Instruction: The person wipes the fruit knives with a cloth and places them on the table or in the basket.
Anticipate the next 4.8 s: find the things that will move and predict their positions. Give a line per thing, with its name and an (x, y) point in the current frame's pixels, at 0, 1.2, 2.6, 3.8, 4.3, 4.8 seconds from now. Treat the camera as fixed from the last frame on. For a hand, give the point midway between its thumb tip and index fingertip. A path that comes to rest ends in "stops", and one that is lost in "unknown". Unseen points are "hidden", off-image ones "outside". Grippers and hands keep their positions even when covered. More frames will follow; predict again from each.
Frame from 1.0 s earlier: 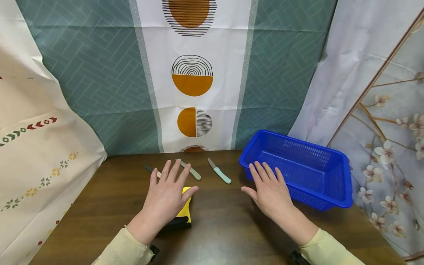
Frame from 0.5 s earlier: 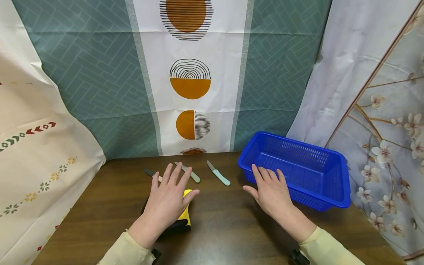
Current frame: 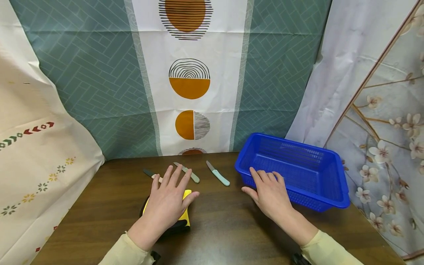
blue plastic basket: (292, 171) (282, 167) stops
left hand: (192, 183) (213, 181) (227, 184) (189, 192) (188, 196) (189, 200)
right hand: (245, 179) (254, 187) (257, 186) (205, 185) (205, 183) (208, 179)

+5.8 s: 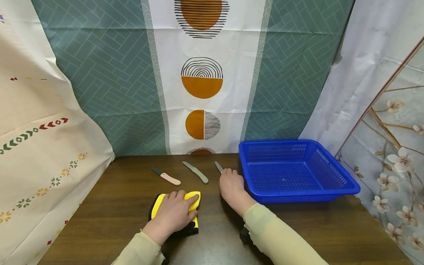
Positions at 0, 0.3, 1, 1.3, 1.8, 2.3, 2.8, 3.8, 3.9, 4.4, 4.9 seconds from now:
fruit knife with light blue handle: (220, 169) (221, 168) (219, 173) (219, 174) (216, 180) (223, 179) (227, 179) stops
yellow cloth with black edge: (174, 211) (174, 211) (174, 211) (172, 210) (168, 203) (169, 195) (174, 189) (188, 190) stops
left hand: (195, 206) (195, 207) (193, 207) (192, 205) (187, 196) (188, 185) (193, 179) (210, 186) stops
right hand: (224, 177) (224, 177) (225, 180) (223, 181) (219, 187) (226, 184) stops

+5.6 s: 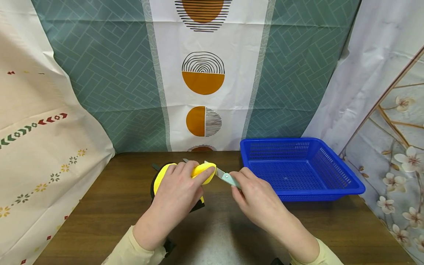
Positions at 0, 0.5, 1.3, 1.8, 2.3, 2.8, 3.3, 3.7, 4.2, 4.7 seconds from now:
yellow cloth with black edge: (182, 186) (176, 183) (167, 179) (177, 183) (188, 190) (188, 191) (188, 190) (185, 189) (181, 187) (176, 185)
left hand: (203, 178) (198, 175) (188, 169) (198, 175) (211, 185) (211, 186) (211, 186) (209, 184) (204, 180) (198, 175)

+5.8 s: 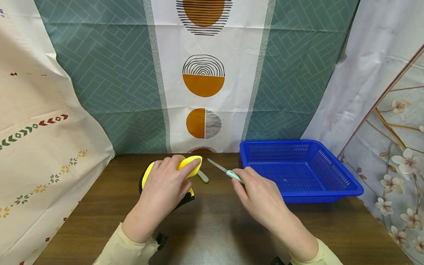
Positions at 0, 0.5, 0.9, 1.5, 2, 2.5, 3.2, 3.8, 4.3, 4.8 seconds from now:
yellow cloth with black edge: (169, 181) (171, 181) (175, 183) (183, 187) (189, 191) (190, 192) (187, 189) (183, 187) (179, 186) (175, 183)
left hand: (189, 171) (191, 171) (197, 173) (206, 178) (212, 183) (213, 185) (210, 184) (204, 179) (201, 176) (197, 174)

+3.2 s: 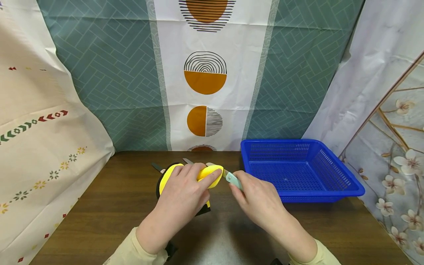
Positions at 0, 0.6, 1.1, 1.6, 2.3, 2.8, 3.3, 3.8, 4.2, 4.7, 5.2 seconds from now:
yellow cloth with black edge: (187, 188) (184, 185) (180, 184) (176, 182) (178, 181) (187, 187) (190, 190) (191, 191) (189, 190) (187, 188) (184, 186)
left hand: (211, 182) (205, 177) (202, 175) (198, 172) (200, 172) (210, 180) (213, 184) (214, 185) (213, 183) (211, 181) (206, 178)

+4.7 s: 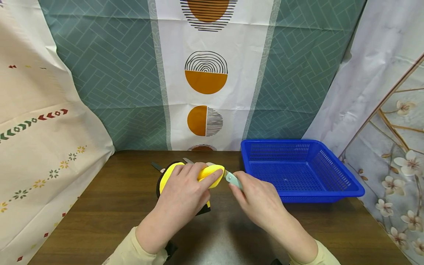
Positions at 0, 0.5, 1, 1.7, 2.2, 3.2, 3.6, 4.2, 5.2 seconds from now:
yellow cloth with black edge: (187, 188) (184, 186) (182, 184) (179, 183) (177, 182) (188, 187) (192, 191) (191, 190) (184, 184)
left hand: (211, 181) (206, 178) (203, 175) (200, 172) (198, 171) (211, 179) (215, 184) (215, 184) (204, 175)

